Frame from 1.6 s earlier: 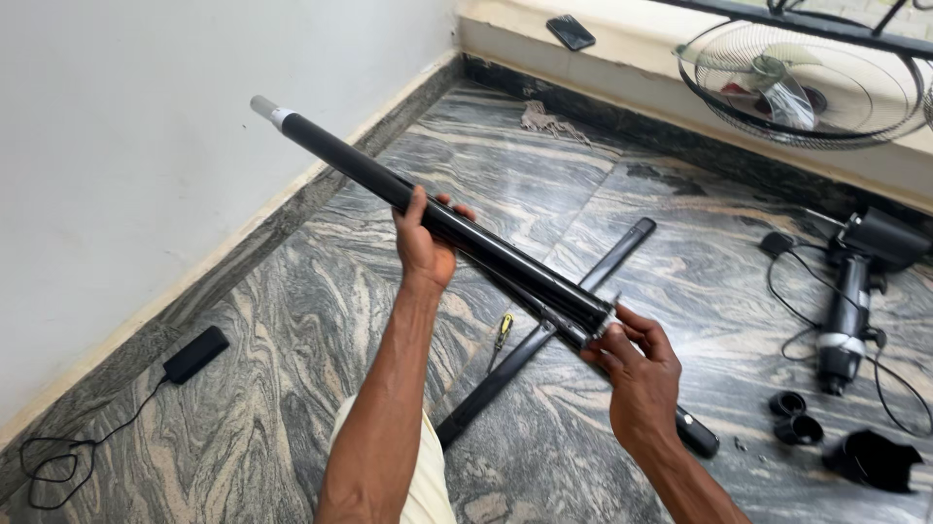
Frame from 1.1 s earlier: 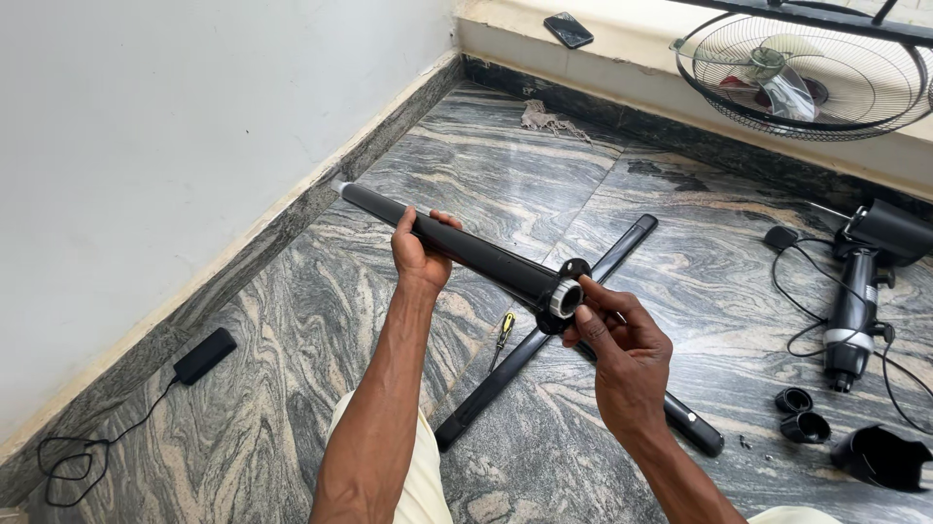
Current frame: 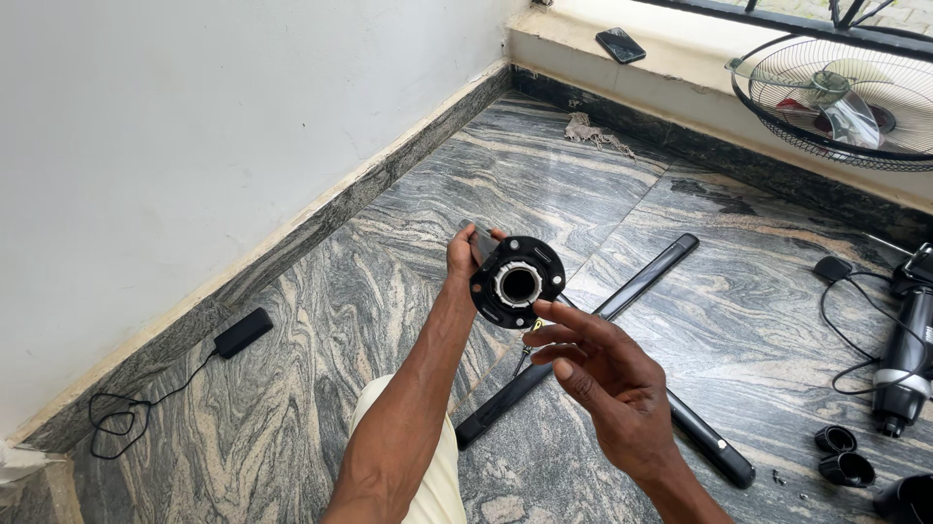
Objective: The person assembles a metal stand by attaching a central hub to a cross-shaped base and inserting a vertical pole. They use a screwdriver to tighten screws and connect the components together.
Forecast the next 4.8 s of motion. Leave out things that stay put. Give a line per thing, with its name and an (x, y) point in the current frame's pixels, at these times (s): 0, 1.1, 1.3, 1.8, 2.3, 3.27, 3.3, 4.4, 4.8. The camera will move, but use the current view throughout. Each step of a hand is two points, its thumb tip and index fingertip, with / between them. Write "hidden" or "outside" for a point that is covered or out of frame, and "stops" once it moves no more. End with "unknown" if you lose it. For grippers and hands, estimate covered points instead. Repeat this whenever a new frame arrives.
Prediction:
black outer pole with flange: (493, 259) (499, 276) (506, 276) (505, 252) (576, 260) (613, 321) (613, 322) (641, 278) (765, 313)
chrome inner tube: hidden hidden hidden hidden (330, 178) (422, 123) (400, 111) (368, 269) (459, 253)
white plastic collar: (518, 284) (503, 282) (511, 282) (600, 275) hidden hidden hidden hidden hidden
left hand: (471, 227)/(493, 232) (477, 228)/(498, 233) (477, 229)/(497, 235) (441, 229)/(473, 229) (493, 228)/(500, 224) (354, 33)/(391, 23) (311, 9)/outside (400, 258)/(415, 264) (454, 238)/(460, 246)
right hand: (560, 368)/(554, 319) (544, 380)/(535, 322) (546, 381)/(542, 321) (610, 331)/(619, 287) (803, 319)/(804, 325) (706, 395)/(695, 390) (707, 396)/(696, 392) (666, 298)/(688, 251) (641, 293)/(636, 277)

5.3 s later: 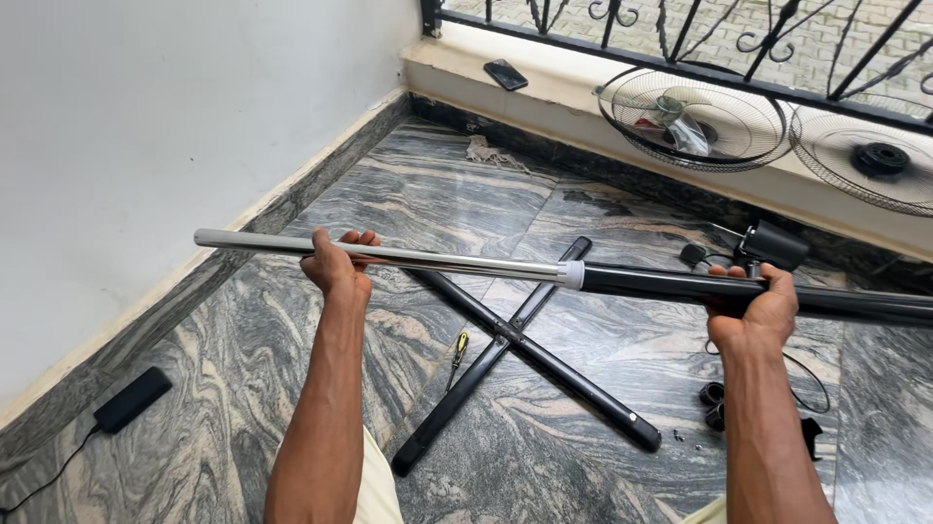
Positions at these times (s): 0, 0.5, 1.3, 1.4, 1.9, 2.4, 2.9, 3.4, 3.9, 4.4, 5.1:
black outer pole with flange: (758, 295) (721, 291) (691, 296) (688, 300) (687, 300) (691, 289) (694, 282) (686, 288) (687, 287) (696, 289) (712, 294)
chrome inner tube: (382, 256) (342, 248) (333, 240) (348, 249) (355, 245) (359, 240) (361, 238) (367, 230) (390, 237) (395, 235) (451, 247)
left hand: (317, 230)/(328, 242) (482, 255)/(484, 259) (475, 253)/(470, 258) (483, 258)/(479, 263) (492, 259)/(493, 264) (472, 246)/(482, 252) (445, 238)/(459, 240) (442, 235)/(456, 241) (450, 228)/(447, 240) (351, 211)/(294, 221) (445, 246)/(408, 238)
right hand: (767, 264)/(760, 268) (696, 259)/(685, 266) (668, 264)/(655, 273) (672, 267)/(657, 278) (672, 267)/(660, 277) (673, 260)/(662, 271) (668, 252)/(654, 261) (658, 260)/(644, 268) (661, 258)/(645, 266) (668, 262)/(654, 271) (671, 262)/(658, 266)

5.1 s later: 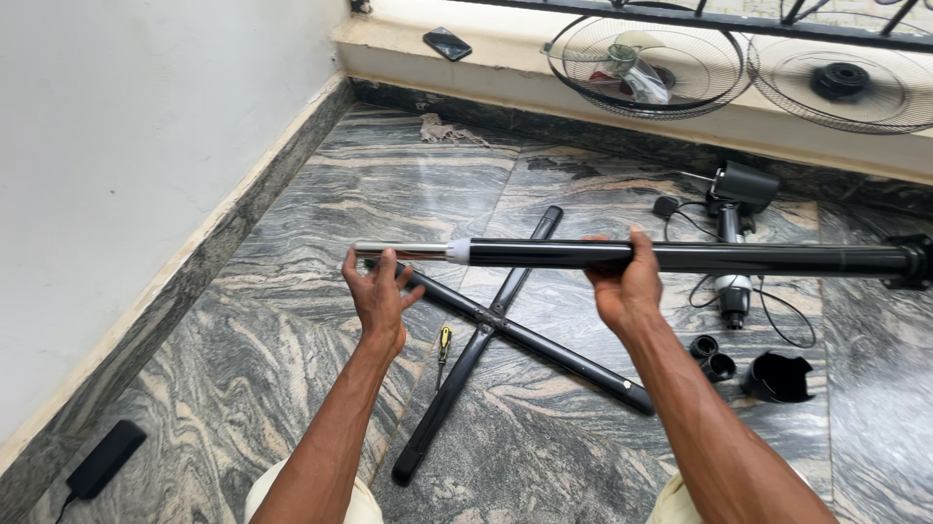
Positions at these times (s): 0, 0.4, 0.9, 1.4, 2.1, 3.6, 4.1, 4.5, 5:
black outer pole with flange: (678, 258) (631, 260) (560, 277) (434, 262) (344, 274) (278, 277) (345, 283) (392, 288) (415, 281)
chrome inner tube: (401, 252) (402, 269) (352, 303) (240, 293) (502, 267) (639, 247) (637, 278) (599, 306) (581, 309)
white plastic collar: hidden (902, 256) (824, 248) (655, 232) (510, 268) hidden (669, 157) (575, 166) (550, 151)
left hand: (392, 253)/(353, 250) (411, 269)/(394, 272) (414, 277)/(427, 281) (343, 259)/(373, 267) (355, 249)/(367, 254) (252, 262)/(262, 264) (338, 254)/(346, 252) (365, 236)/(383, 260) (393, 242)/(420, 254)
right hand: (633, 231)/(620, 236) (583, 242)/(572, 249) (504, 271)/(492, 292) (541, 252)/(550, 248) (490, 273)/(501, 263) (728, 228)/(709, 225) (636, 227)/(630, 232) (581, 246)/(571, 257) (563, 250)/(562, 253)

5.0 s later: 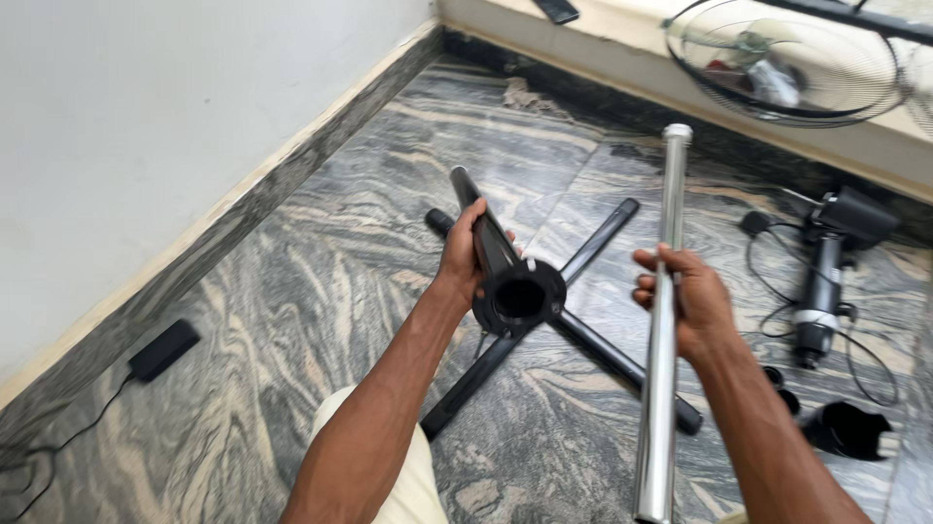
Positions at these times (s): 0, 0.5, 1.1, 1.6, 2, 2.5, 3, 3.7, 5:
black outer pole with flange: (491, 245) (543, 270) (604, 345) (618, 353) (635, 351) (568, 366) (637, 346) (657, 336) (676, 356)
chrome inner tube: (665, 313) (693, 262) (693, 303) (783, 305) (826, 313) (820, 311) (812, 302) (810, 282) (540, 218)
white plastic collar: (676, 135) (769, 32) (793, 90) hidden hidden hidden hidden hidden (453, 130)
black cross-shaped base: (542, 306) (542, 306) (542, 306) (542, 306) (542, 306) (497, 308) (507, 309) stops
left hand: (479, 201)/(501, 219) (560, 275)/(538, 264) (613, 376)/(584, 340) (625, 384)/(596, 346) (651, 374)/(613, 346) (569, 394)/(547, 367) (650, 371)/(615, 325) (670, 399)/(651, 343) (478, 141)/(487, 135)
right hand: (662, 246)/(656, 250) (681, 229)/(722, 203) (692, 243)/(729, 227) (790, 236)/(849, 208) (826, 244)/(891, 216) (823, 242)/(886, 218) (804, 245)/(859, 217) (803, 235)/(858, 209) (610, 311)/(614, 292)

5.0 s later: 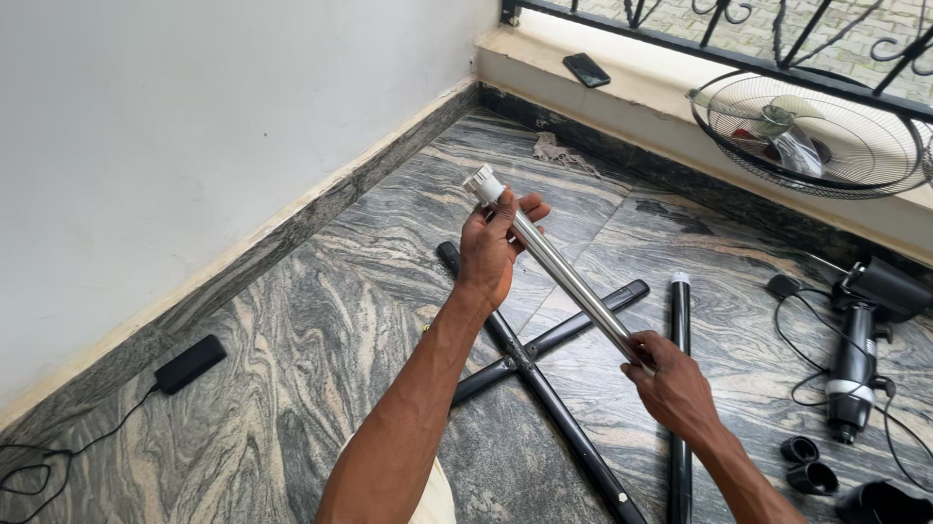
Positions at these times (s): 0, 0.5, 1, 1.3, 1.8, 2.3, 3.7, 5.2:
chrome inner tube: (561, 271) (633, 276) (695, 305) (692, 330) (674, 328) (641, 316) (430, 204) (428, 231)
white plastic collar: (484, 185) (568, 231) (689, 320) (709, 345) (698, 342) (699, 353) (600, 354) (596, 333)
left hand: (510, 198)/(517, 192) (588, 256)/(588, 219) (707, 356)/(708, 297) (710, 369)/(715, 316) (694, 365)/(703, 314) (675, 356)/(687, 310) (474, 205)/(448, 199) (453, 216)/(431, 214)
right hand: (626, 367)/(631, 349) (668, 323)/(685, 311) (725, 302)/(704, 290) (689, 303)/(672, 295) (674, 308)/(654, 305) (672, 318)/(651, 309) (574, 365)/(587, 322) (597, 345)/(608, 313)

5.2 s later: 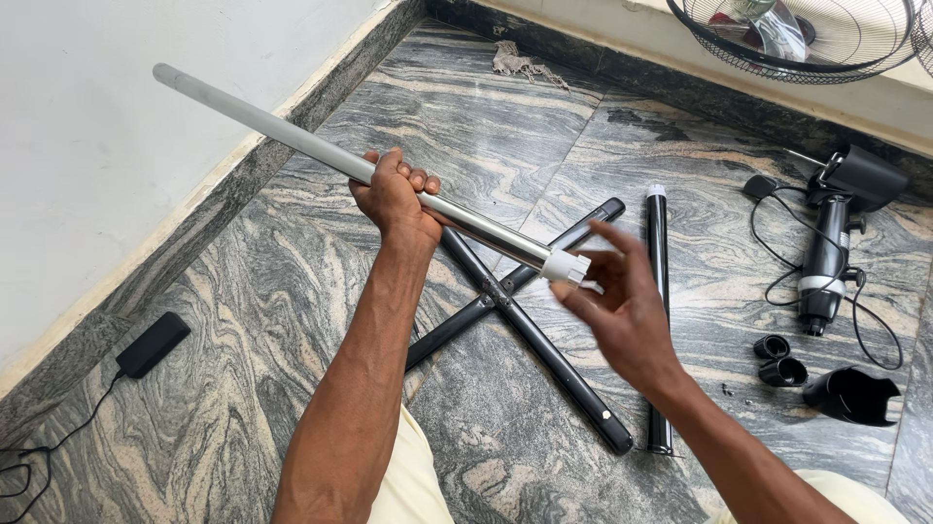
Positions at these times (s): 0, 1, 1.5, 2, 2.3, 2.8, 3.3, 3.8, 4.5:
chrome inner tube: (372, 175) (418, 192) (491, 221) (522, 229) (538, 222) (439, 173) (408, 150) (399, 148) (454, 159)
white plastic collar: (566, 268) (542, 254) (541, 242) (523, 225) (534, 213) (532, 185) (507, 162) (505, 160) (536, 172)
left hand: (398, 154)/(374, 154) (422, 156)/(410, 161) (471, 177)/(474, 191) (492, 178)/(503, 196) (508, 171)/(521, 187) (490, 163)/(501, 163) (465, 147)/(467, 141) (466, 149)/(463, 143) (479, 153)/(490, 143)
right hand: (566, 281)/(577, 244) (549, 293)/(559, 243) (541, 281)/(569, 237) (518, 267)/(539, 218) (529, 243)/(544, 195) (643, 199)/(628, 209) (733, 181)/(710, 171) (738, 175)/(702, 172) (744, 192)/(734, 186)

